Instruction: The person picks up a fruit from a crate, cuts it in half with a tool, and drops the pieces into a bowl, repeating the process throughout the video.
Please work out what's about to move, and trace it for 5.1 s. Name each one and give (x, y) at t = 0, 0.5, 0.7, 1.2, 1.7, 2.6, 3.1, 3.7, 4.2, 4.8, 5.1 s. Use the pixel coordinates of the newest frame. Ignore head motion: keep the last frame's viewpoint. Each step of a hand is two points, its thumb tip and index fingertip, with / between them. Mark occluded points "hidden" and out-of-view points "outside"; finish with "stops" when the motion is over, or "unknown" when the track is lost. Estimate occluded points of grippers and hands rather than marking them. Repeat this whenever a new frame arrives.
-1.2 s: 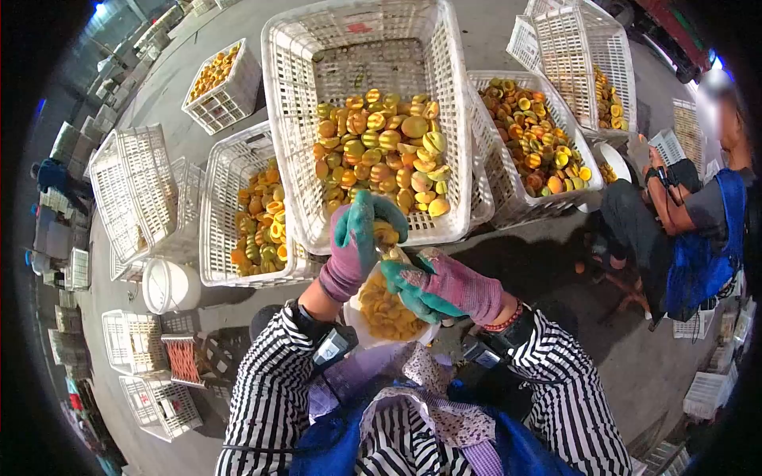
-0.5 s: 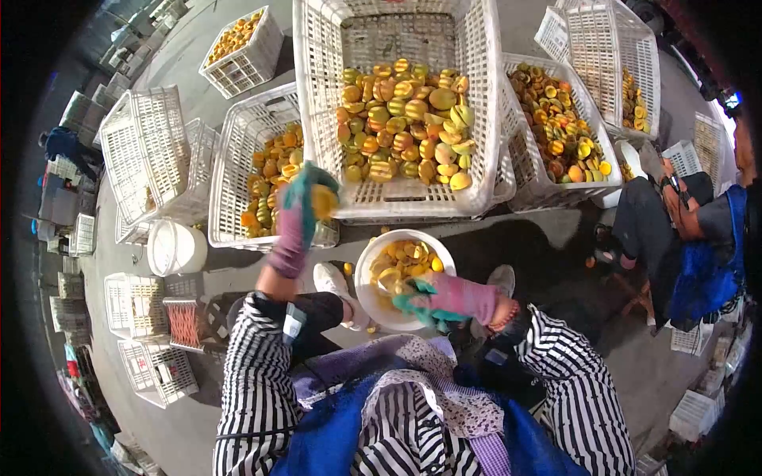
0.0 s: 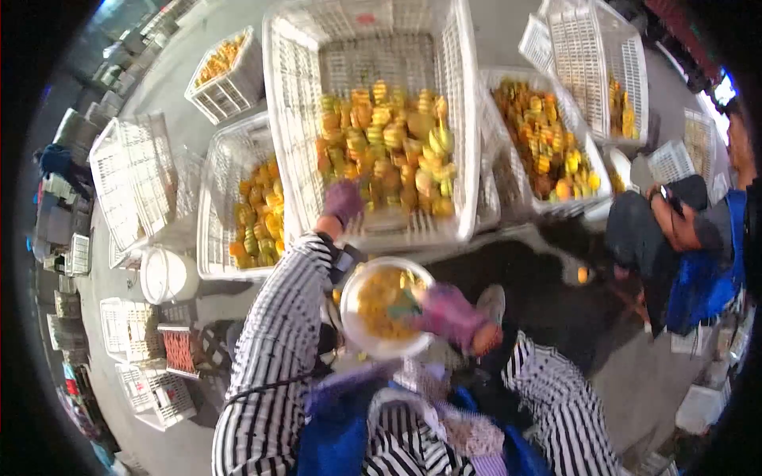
small metal pitting knife: (412, 286) (418, 232) (404, 233) (399, 228) (395, 250) (386, 296) (417, 294) (435, 266) (415, 244) (391, 261) (388, 285)
yellow peach half: hidden (368, 183) (376, 207) (381, 210) (383, 233) (378, 286) hidden hidden hidden hidden hidden
yellow peach half: hidden hidden hidden hidden hidden hidden hidden hidden (396, 219) (377, 243) (374, 267)
left hand: (362, 202)/(359, 185) (355, 169)/(379, 168) (341, 174)/(390, 182) (344, 189)/(394, 189) (384, 207)/(397, 222) (387, 262)/(395, 278) (259, 206)/(257, 200) (383, 160)/(363, 142) (374, 188)/(411, 199) (353, 210)/(397, 222) (366, 237)/(391, 256)
right hand: (401, 321)/(412, 297) (410, 260)/(421, 233) (397, 256)/(411, 229) (388, 247)/(397, 226) (393, 273)/(384, 274) (385, 315)/(372, 319) (402, 331)/(413, 317) (423, 291)/(432, 265) (409, 268)/(429, 245) (383, 289)/(381, 265) (391, 306)/(378, 310)

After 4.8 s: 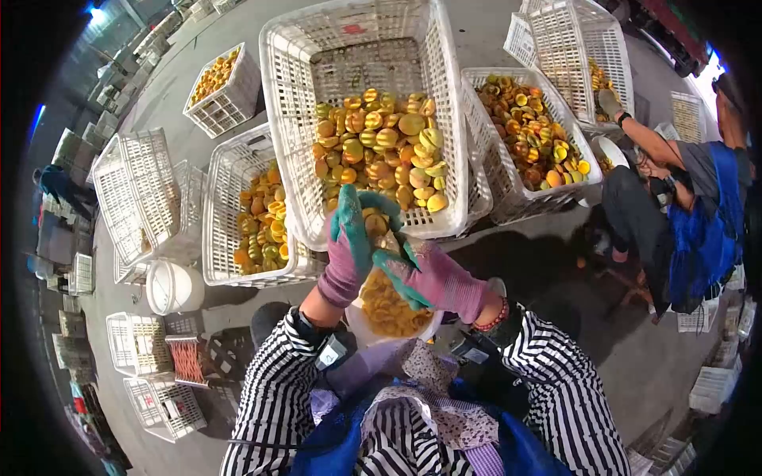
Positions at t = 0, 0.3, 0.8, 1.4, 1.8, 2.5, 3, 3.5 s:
small metal pitting knife: (388, 244) (386, 264) (386, 286) (393, 304) (418, 277) (420, 225) (385, 207) (371, 209)
yellow peach half: (374, 225) (372, 245) (374, 270) (312, 235) hidden hidden hidden hidden
orange-blushed peach half: hidden hidden hidden hidden hidden (361, 159) (362, 189) (356, 191)
left hand: (350, 195)/(391, 207) (363, 215)/(388, 238) (349, 229)/(390, 264) (292, 219)/(319, 222) (327, 187)/(327, 175) (366, 167)/(371, 153) (328, 170)/(374, 168) (352, 195)/(346, 178)
right hand: (382, 270)/(379, 250) (390, 282)/(379, 289) (390, 303)/(374, 312) (394, 319)/(407, 318) (403, 305)/(416, 294) (414, 246)/(421, 231) (379, 228)/(400, 207) (364, 232)/(368, 217)

